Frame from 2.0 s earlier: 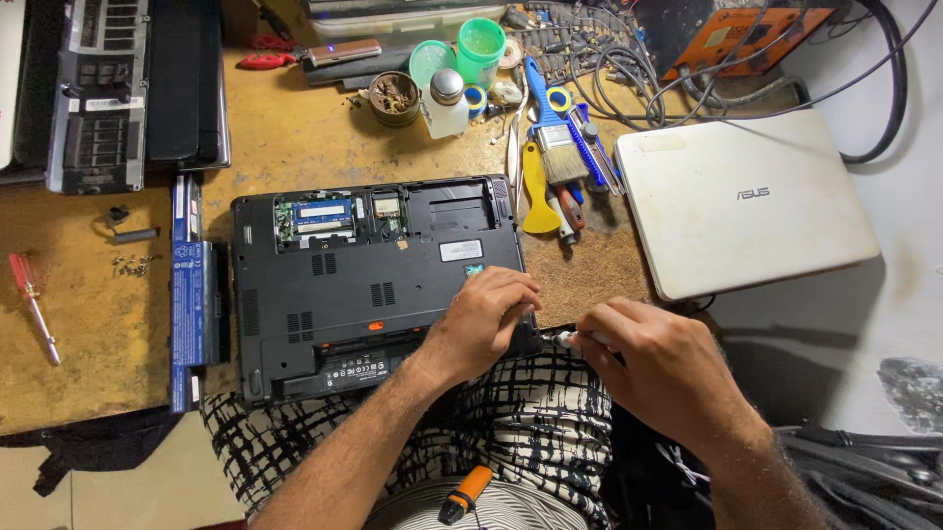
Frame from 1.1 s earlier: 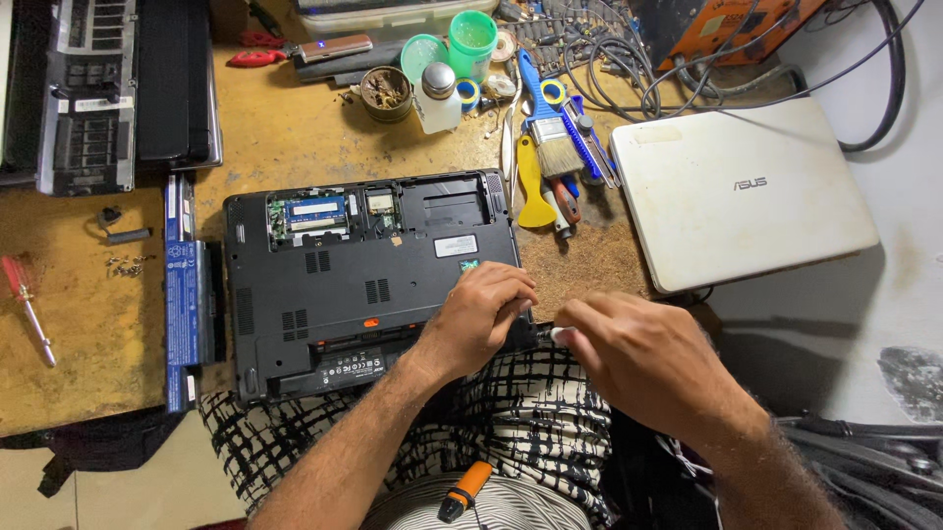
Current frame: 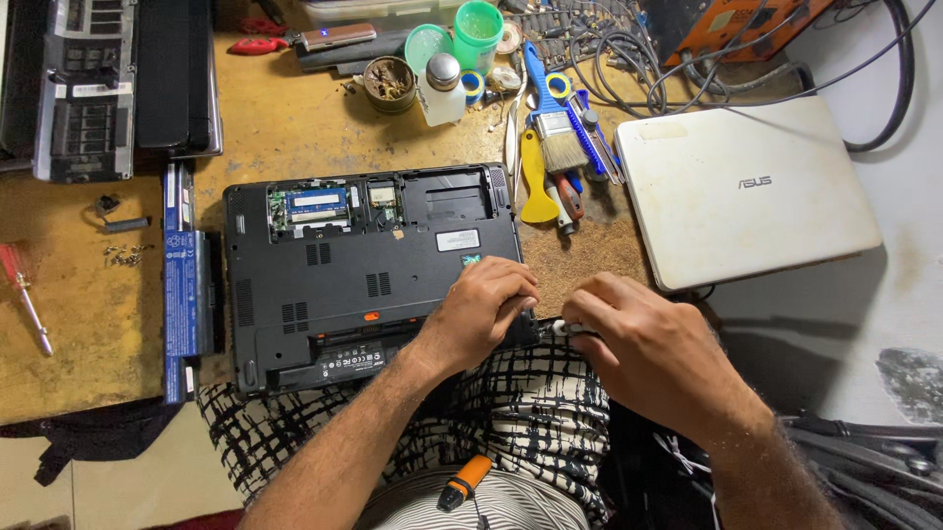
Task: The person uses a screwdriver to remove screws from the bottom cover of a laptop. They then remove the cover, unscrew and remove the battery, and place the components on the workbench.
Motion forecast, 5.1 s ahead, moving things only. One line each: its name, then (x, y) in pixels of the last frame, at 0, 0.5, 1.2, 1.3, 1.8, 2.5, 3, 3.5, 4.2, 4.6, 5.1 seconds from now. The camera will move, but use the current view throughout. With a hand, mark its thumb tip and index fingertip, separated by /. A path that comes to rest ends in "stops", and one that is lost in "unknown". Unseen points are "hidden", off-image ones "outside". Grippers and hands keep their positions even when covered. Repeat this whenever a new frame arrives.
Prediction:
black and silver screwdriver: (570, 327) (584, 323) (490, 295) (477, 302) (459, 302) (345, 324) hidden hidden hidden hidden hidden
blue laptop battery: (181, 284) (181, 284) (181, 284) (181, 284) (181, 284) (181, 284) (181, 284) (181, 284) (181, 284) (171, 289) (146, 296)
left hand: (535, 300)/(537, 298) (530, 318)/(535, 308) (293, 269)/(290, 257) (173, 250)/(167, 248) (100, 263)/(99, 245) (139, 338)/(147, 319) (215, 398)/(221, 374) (239, 404)/(237, 376) (238, 401)/(235, 386) (210, 350)/(172, 311) (205, 335)/(162, 309)
right hand: (576, 336)/(576, 323) (597, 325)/(598, 335) (505, 303)/(513, 303) (492, 309)/(498, 308) (477, 309)/(480, 306) (353, 334)/(354, 314) (208, 377)/(219, 357) (214, 371)/(202, 380) (207, 381)/(184, 382) (173, 390)/(148, 386) (158, 412)/(170, 367)

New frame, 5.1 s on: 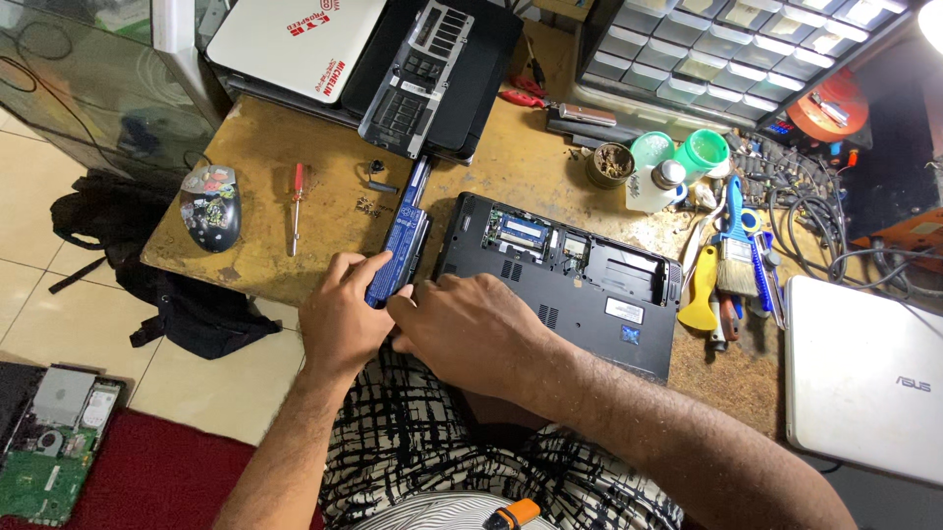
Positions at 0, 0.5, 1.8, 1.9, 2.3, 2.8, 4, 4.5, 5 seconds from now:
left hand: (404, 291)/(385, 257) (412, 342)/(408, 319) (420, 337)/(414, 324) (415, 335)/(412, 326) (388, 354)/(397, 382) (375, 353)/(388, 367) (394, 361)/(397, 350) (401, 363)/(399, 352) (403, 360)/(404, 348)
right hand: (400, 335)/(410, 306) (397, 340)/(414, 312) (456, 316)/(417, 313) (431, 312)/(429, 305) (430, 323)/(443, 322) (393, 340)/(409, 346) (396, 344)/(402, 331) (413, 334)/(407, 337) (417, 325)/(414, 334)

